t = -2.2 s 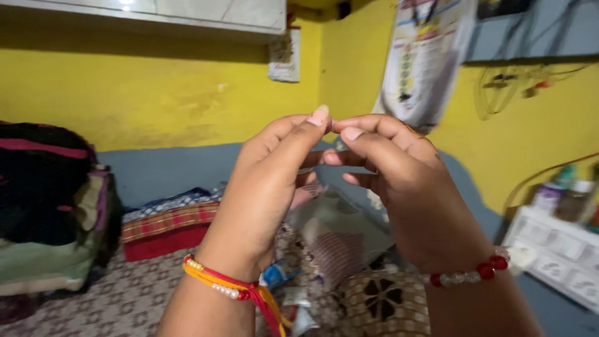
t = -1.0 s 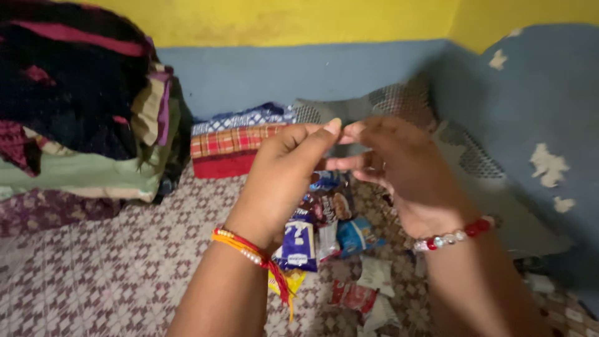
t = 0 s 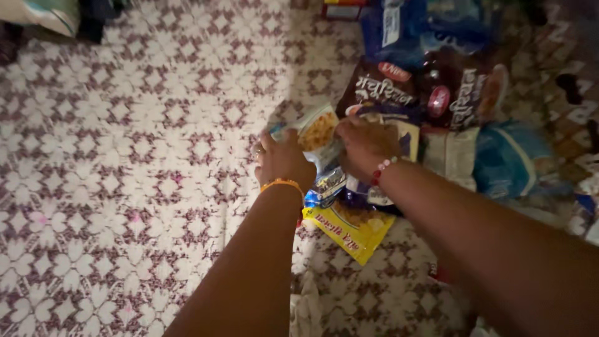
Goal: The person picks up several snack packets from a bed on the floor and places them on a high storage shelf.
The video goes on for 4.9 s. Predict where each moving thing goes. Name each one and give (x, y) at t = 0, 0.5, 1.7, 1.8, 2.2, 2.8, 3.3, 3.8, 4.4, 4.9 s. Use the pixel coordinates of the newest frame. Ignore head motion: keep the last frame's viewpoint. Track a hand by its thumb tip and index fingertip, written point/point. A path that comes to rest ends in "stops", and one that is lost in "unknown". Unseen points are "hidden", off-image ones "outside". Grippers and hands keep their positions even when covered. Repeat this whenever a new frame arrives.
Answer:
dark blue 20-20 biscuit packet: (325, 187) (354, 179) hidden hidden hidden hidden hidden hidden hidden hidden
left hand: (302, 162)/(292, 133) (343, 191)/(339, 168) unknown
right hand: (348, 152)/(339, 138) (382, 164)/(379, 154) unknown

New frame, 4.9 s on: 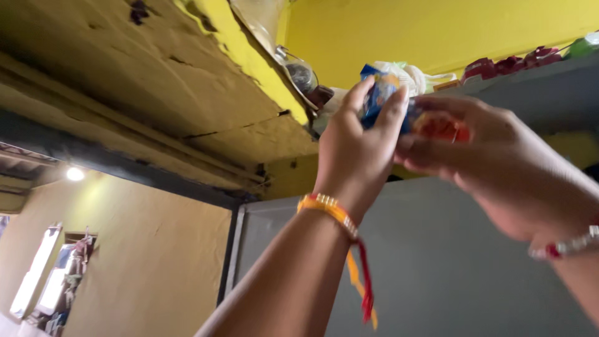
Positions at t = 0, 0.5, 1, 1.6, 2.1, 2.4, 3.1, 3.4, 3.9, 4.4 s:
dark blue 20-20 biscuit packet: (384, 96) (421, 47) (436, 62) (434, 57) (434, 79) (433, 77) (423, 92) hidden hidden hidden
orange Classic Creme biscuit packet: (438, 127) (467, 46) (456, 49) (470, 57) (457, 63) (456, 63) (445, 84) hidden hidden hidden
left hand: (403, 94)/(369, 85) (453, 50)/(435, 68) (436, 53)/(427, 68) (445, 58)/(425, 63) (442, 72)/(415, 82) (435, 63)/(412, 80) (419, 63)/(413, 62) (408, 79)/(396, 79) (313, 145)/(288, 126) unknown
right hand: (406, 150)/(416, 113) (445, 74)/(464, 39) (446, 72)/(465, 31) (475, 50)/(472, 41) (466, 63)/(463, 52) (464, 61)/(458, 42) (455, 49)/(449, 38) (421, 83)/(419, 72) (337, 143)/(339, 117) unknown

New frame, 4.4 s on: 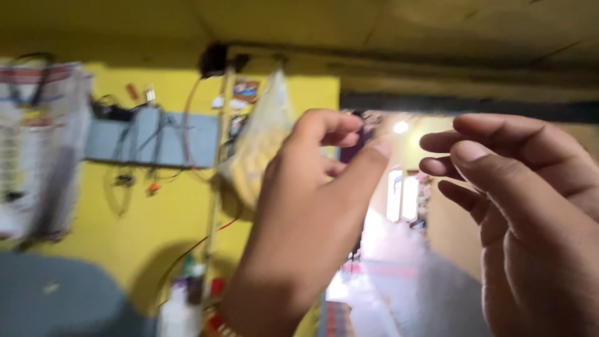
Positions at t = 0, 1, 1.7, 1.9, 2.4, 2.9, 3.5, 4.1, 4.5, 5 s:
left hand: (380, 149)/(356, 132) outside unknown
right hand: (473, 148)/(467, 128) outside unknown

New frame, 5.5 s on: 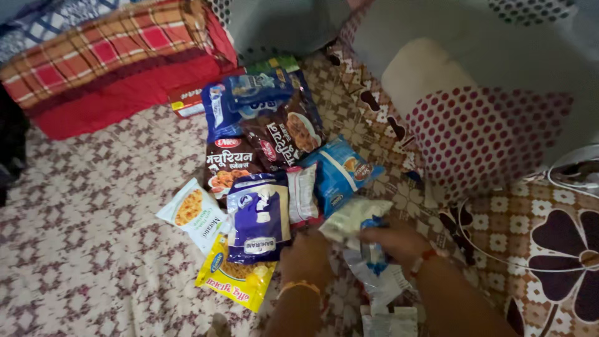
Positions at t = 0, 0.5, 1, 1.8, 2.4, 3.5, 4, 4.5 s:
small light blue snack packet: (373, 243) (335, 228) hidden hidden hidden hidden hidden hidden
red and white snack packet: (314, 227) (300, 240) (210, 267) hidden hidden hidden hidden hidden
left hand: (325, 266)/(314, 243) (262, 199)/(280, 224) (201, 138)/(192, 162) unknown
right hand: (361, 230)/(376, 225) (317, 199)/(314, 196) unknown

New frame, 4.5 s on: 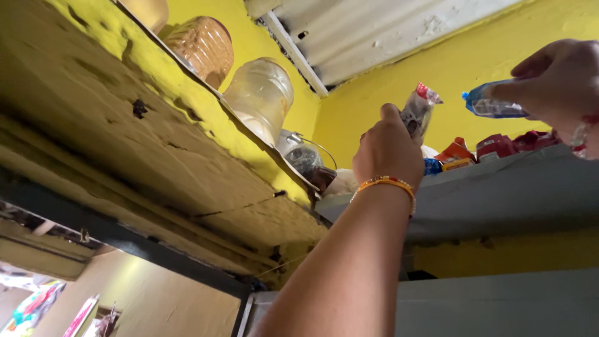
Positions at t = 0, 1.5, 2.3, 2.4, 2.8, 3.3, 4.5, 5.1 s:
small light blue snack packet: (498, 100) (487, 120) (502, 127) (502, 129) (500, 131) (516, 123) (513, 133) (513, 133)
red and white snack packet: (418, 112) (424, 123) (479, 144) (478, 144) (476, 142) stops
left hand: (414, 139)/(395, 124) (400, 121)/(406, 117) (476, 143)/(466, 141) (470, 145)/(462, 140) (455, 149)/(454, 136) (443, 157)/(442, 138) (444, 158)/(448, 132) (457, 149)/(448, 117)
right hand: (495, 92)/(525, 78) (513, 113)/(490, 82) (517, 122)/(499, 95) (509, 127)/(499, 103) (524, 120)/(519, 114) (557, 104)/(560, 108) (547, 85)/(553, 89) (542, 98)/(523, 103)

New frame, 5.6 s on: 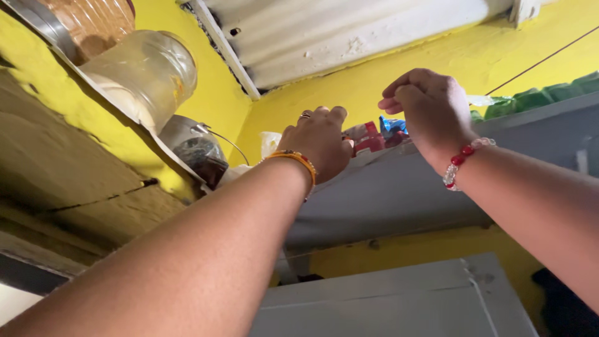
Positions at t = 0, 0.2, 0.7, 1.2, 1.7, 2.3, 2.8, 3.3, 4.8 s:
left hand: (348, 144)/(339, 122) (352, 137)/(342, 111) (302, 137)/(287, 105) (197, 202)/(195, 142) unknown
right hand: (404, 90)/(388, 98) (412, 85)/(395, 95) (407, 58)/(385, 68) (335, 93)/(301, 111) unknown

